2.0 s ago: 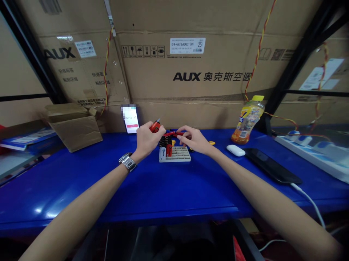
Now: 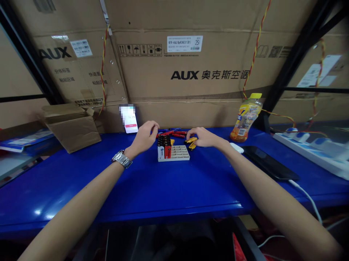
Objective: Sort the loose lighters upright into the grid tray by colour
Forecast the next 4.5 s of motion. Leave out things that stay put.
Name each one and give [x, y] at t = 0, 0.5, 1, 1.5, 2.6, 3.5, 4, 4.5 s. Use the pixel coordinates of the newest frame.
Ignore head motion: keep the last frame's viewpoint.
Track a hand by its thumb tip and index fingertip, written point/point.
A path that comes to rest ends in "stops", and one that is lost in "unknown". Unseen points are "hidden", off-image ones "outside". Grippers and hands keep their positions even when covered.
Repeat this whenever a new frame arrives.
yellow lighter: [191, 140] [193, 141] [189, 140] [183, 142] [191, 130] [187, 132] [175, 138] [174, 141]
yellow lighter: hidden hidden hidden [150, 130] [156, 127] [150, 126] [157, 133] [156, 124]
left hand: [156, 127]/[159, 130] [160, 147]/[162, 143] [157, 143]/[157, 143] [154, 131]/[150, 129] [166, 123]/[157, 133] [158, 123]/[151, 131] [166, 134]/[160, 140] [160, 127]/[157, 125]
right hand: [196, 142]/[188, 142] [195, 149]/[191, 145] [185, 146]/[183, 145] [176, 151]/[176, 144] [183, 129]/[189, 136] [185, 122]/[180, 130] [176, 134]/[176, 136] [174, 130]/[172, 127]

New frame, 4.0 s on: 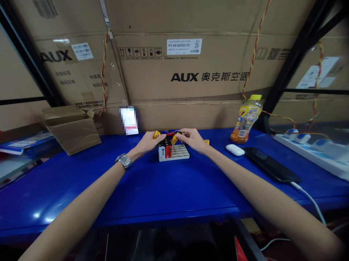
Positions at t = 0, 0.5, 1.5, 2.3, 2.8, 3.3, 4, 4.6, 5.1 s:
yellow lighter: [157, 135] [156, 126] [175, 145] hidden hidden hidden hidden hidden hidden
yellow lighter: hidden hidden hidden [190, 140] [192, 125] [194, 131] [193, 132] [178, 141] [176, 145]
yellow lighter: hidden hidden hidden [157, 143] [156, 131] [148, 129] [146, 128] [146, 127] [160, 124]
left hand: [167, 135]/[160, 141] [160, 129]/[157, 126] [155, 140]/[160, 136] [157, 145]/[157, 143] [156, 132]/[153, 130] [149, 119]/[148, 124] [155, 128]/[148, 131] [154, 122]/[152, 127] [160, 122]/[160, 122]
right hand: [176, 135]/[176, 137] [174, 132]/[172, 128] [174, 139]/[179, 143] [191, 142]/[188, 139] [188, 125]/[188, 127] [194, 117]/[194, 133] [195, 122]/[192, 133] [177, 133]/[176, 137] [177, 136]/[177, 135]

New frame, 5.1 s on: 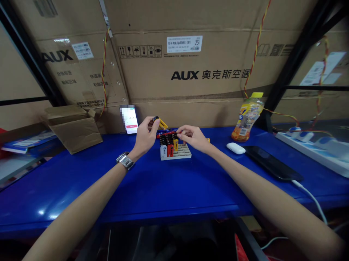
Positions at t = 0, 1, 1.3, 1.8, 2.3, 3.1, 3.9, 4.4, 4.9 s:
yellow lighter: [161, 123] [176, 146] [176, 149] [177, 149] [177, 148] [176, 147] [176, 147] hidden hidden
yellow lighter: [208, 140] [208, 140] [200, 145] [190, 131] [195, 131] [183, 144] [177, 149] stops
left hand: [160, 121]/[160, 121] [178, 144]/[176, 144] [177, 143]/[175, 142] [178, 143]/[174, 142] [178, 142]/[174, 143] [157, 127]/[157, 135] [157, 130]/[156, 137] [157, 130]/[156, 137] [155, 138]/[159, 132]
right hand: [177, 135]/[178, 134] [212, 143]/[200, 143] [204, 148]/[201, 144] [186, 135]/[187, 131] [196, 120]/[193, 125] [180, 135]/[181, 138] [178, 141]/[181, 140] [179, 137]/[181, 140] [185, 138]/[179, 139]

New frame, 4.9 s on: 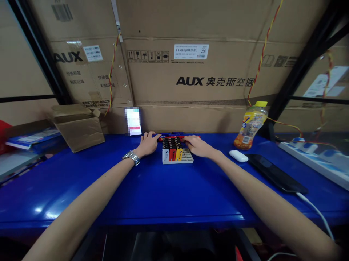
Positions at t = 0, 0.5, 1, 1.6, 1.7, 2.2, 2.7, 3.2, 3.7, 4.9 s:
white grid tray: [178, 157] [178, 157] [178, 157] [178, 157] [178, 157] [178, 157] [177, 149] [171, 144] stops
red lighter: hidden hidden [189, 145] [189, 145] [189, 146] [186, 145] [198, 152] [185, 158] [181, 154] [181, 150]
red lighter: hidden hidden hidden [156, 146] [154, 151] [182, 181] [183, 162] [171, 156] [165, 154] [165, 149]
red lighter: hidden hidden hidden hidden hidden [182, 185] [185, 165] [173, 159] [168, 157] [167, 156]
red lighter: hidden hidden hidden hidden hidden hidden [199, 153] [189, 161] [182, 158] [185, 156]
left hand: [157, 141]/[162, 135] [164, 148]/[166, 145] [170, 146]/[173, 138] [153, 151]/[155, 149] [151, 156]/[154, 155] [179, 190]/[189, 178] [183, 168]/[187, 161] [171, 160]/[173, 156] [168, 159]/[166, 151] [167, 147]/[166, 144]
right hand: [187, 142]/[181, 144] [182, 142]/[181, 138] [191, 148]/[186, 143] [194, 148]/[192, 139] [195, 148]/[194, 141] [188, 148]/[182, 142] [202, 156]/[194, 149] [190, 164]/[179, 157] [176, 159]/[175, 154] [178, 148]/[179, 150]

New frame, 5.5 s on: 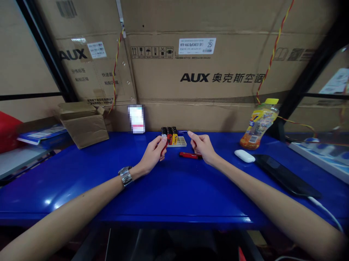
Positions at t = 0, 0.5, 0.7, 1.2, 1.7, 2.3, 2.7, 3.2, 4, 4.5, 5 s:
red lighter: [194, 144] [197, 140] [197, 140] [193, 137] [180, 130] [179, 134] hidden hidden hidden hidden hidden
red lighter: [164, 149] [164, 149] [164, 148] [161, 145] [161, 144] [164, 141] [173, 133] [179, 134] stops
red lighter: [170, 154] [170, 154] [170, 154] [170, 154] [170, 154] [170, 154] [166, 153] [162, 152] [166, 147] [165, 145] [162, 148]
red lighter: [189, 155] [189, 155] [189, 155] [189, 155] [189, 155] [189, 155] [189, 155] [189, 155] [183, 151] [186, 137] [191, 143]
left hand: [168, 137]/[165, 146] [173, 151]/[162, 153] [171, 151]/[162, 153] [168, 139]/[160, 148] [167, 140]/[160, 148] [163, 141]/[166, 145] [165, 142]/[168, 137] [164, 155]/[158, 155] [168, 148]/[169, 140] [169, 143]/[164, 145] [166, 136]/[165, 146]
right hand: [188, 131]/[195, 146] [188, 141]/[196, 147] [188, 142]/[197, 147] [193, 126]/[186, 136] [177, 126]/[178, 128] [179, 129]/[177, 132] [179, 128]/[179, 129] [182, 130]/[180, 131] [180, 154]/[185, 154] [182, 140]/[186, 143] [187, 132]/[188, 143]

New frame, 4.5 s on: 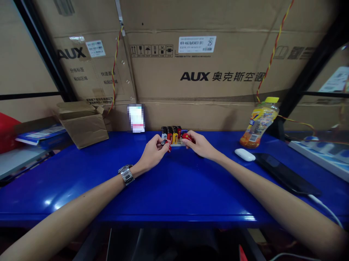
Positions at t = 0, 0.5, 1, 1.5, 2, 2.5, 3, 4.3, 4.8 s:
red lighter: [165, 144] [162, 147] [161, 146] [162, 145] [163, 145] [164, 146] [171, 137] [180, 136] [180, 137]
red lighter: [187, 136] [192, 142] [197, 139] [194, 139] [182, 135] [180, 134] hidden hidden hidden
left hand: [170, 142]/[164, 145] [167, 135]/[165, 146] [169, 147]/[162, 152] [173, 146]/[163, 149] [172, 146]/[166, 149] [172, 147]/[167, 149] [171, 149]/[168, 144] [172, 152]/[169, 148] [172, 152]/[170, 149]
right hand: [182, 140]/[186, 142] [187, 131]/[188, 142] [199, 129]/[196, 139] [194, 126]/[192, 134] [184, 131]/[183, 131] [184, 128]/[184, 128] [177, 132]/[179, 132] [183, 136]/[180, 130] [189, 135]/[186, 129]

